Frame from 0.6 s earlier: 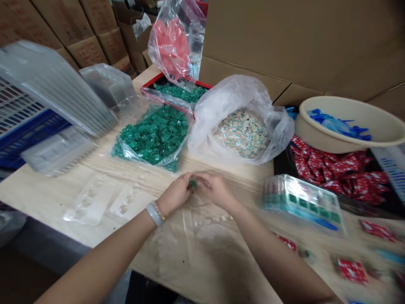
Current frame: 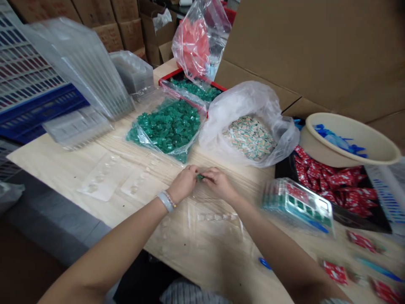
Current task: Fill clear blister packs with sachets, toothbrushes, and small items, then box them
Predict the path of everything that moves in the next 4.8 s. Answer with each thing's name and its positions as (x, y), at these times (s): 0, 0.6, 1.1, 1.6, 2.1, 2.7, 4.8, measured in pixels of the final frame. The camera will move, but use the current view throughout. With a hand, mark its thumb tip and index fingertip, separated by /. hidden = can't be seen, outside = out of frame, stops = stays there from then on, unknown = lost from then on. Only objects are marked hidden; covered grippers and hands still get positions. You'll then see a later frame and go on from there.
small green square packet: hidden (201, 178) (212, 193) (207, 179) stops
left hand: (194, 179)/(199, 173) (193, 185)/(201, 176) (208, 191)/(209, 170) (201, 182)/(204, 178) (199, 182)/(201, 180) (199, 182)/(200, 180) unknown
right hand: (203, 180)/(198, 178) (202, 181)/(198, 173) (215, 192)/(211, 190) (209, 182)/(205, 180) (207, 181)/(202, 181) (210, 182)/(205, 181) (176, 109)/(175, 108)

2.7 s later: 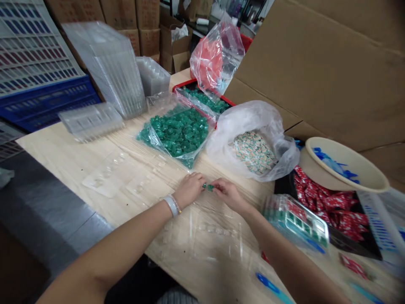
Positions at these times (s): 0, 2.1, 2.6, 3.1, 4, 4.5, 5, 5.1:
handful of green square packets: hidden hidden hidden hidden (188, 142) (228, 216) (222, 203) (220, 204)
small green square packet: hidden hidden hidden hidden hidden (235, 220) (230, 193) (230, 195)
right hand: (215, 189)/(210, 187) (188, 115)/(187, 114) (192, 105)/(189, 107) (189, 110)/(186, 108) (196, 141)/(194, 134) (236, 222)/(233, 212) (236, 196)/(230, 197) (234, 194)/(228, 196)

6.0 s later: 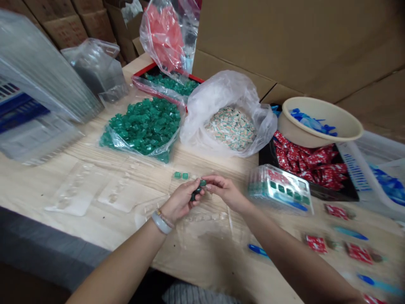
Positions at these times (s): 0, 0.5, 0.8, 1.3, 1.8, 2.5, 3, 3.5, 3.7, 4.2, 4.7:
handful of green square packets: (196, 193) (186, 194) (188, 193) (202, 179) (187, 176) (177, 179) (172, 187) (168, 173) (171, 166) hidden hidden
small green square packet: hidden hidden hidden hidden hidden hidden hidden hidden hidden (228, 206) (226, 221)
left hand: (203, 178)/(205, 185) (188, 189)/(192, 182) (192, 190)/(195, 183) (198, 181)/(208, 179) (196, 178)/(199, 173) (183, 163)/(185, 172) (175, 182)/(179, 176) (169, 173)/(169, 167) (172, 167)/(172, 164) (231, 208)/(229, 203) (217, 224)/(218, 221)
right hand: (206, 187)/(200, 182) (203, 179)/(200, 179) (202, 179)/(199, 176) (207, 184)/(206, 185) (208, 122)/(210, 132) (184, 175)/(181, 172) (188, 180)/(190, 176) unknown

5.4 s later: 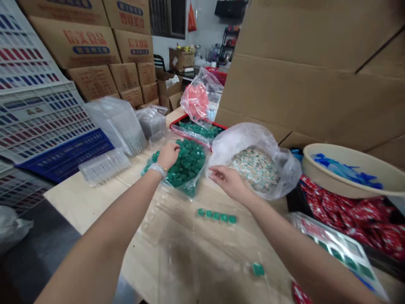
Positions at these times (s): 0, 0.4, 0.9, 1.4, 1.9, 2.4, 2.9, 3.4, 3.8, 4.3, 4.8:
handful of green square packets: hidden hidden (190, 158) (211, 200) (229, 267) (235, 274) (233, 270) (238, 277) (250, 285) (222, 274) (227, 276)
left hand: (180, 150)/(182, 150) (182, 151)/(183, 150) (190, 155)/(187, 157) (208, 198)/(210, 195) (231, 271)/(232, 265) (235, 267)/(237, 277) (233, 271)/(237, 269) (241, 279)/(241, 275) (254, 287)/(253, 298) (225, 286)/(231, 270) (236, 285)/(234, 272)
right hand: (213, 176)/(209, 170) (191, 146)/(187, 145) (194, 159)/(191, 155) (217, 206)/(213, 198) (253, 267)/(249, 263) (252, 277)/(248, 269) (257, 281)/(251, 273) (253, 294)/(246, 272) (257, 294)/(249, 282) (246, 283)/(248, 286) (251, 283)/(244, 275)

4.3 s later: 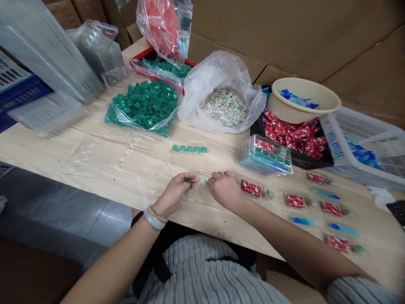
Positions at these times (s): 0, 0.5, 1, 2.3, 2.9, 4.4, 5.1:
handful of green square packets: (189, 181) (193, 181) (205, 185) (211, 184) (212, 189) (205, 184) (208, 184)
left hand: (191, 186)/(196, 177) (199, 183)/(199, 177) (203, 186)/(203, 183) (199, 188)/(207, 182) (213, 190)/(211, 195) (203, 181)/(203, 181) (207, 184)/(209, 181)
right hand: (208, 185)/(211, 187) (212, 184)/(208, 182) (208, 188)/(208, 188) (210, 189)/(213, 186) (210, 195)/(218, 191) (210, 177)/(208, 179) (228, 181)/(224, 184)

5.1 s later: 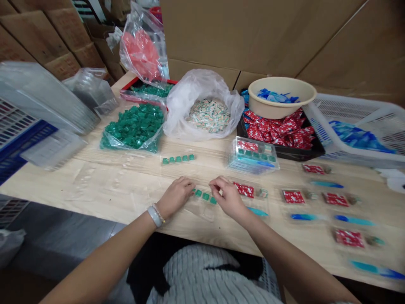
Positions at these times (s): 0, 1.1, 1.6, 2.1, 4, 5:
left hand: (195, 193)/(198, 190) (195, 200)/(196, 186) (126, 104)/(128, 104) (138, 110)/(137, 109) unknown
right hand: (213, 187)/(210, 190) (193, 151)/(193, 157) (156, 75)/(156, 74) (148, 110)/(145, 108) (184, 186)/(187, 189) (183, 191)/(183, 191)

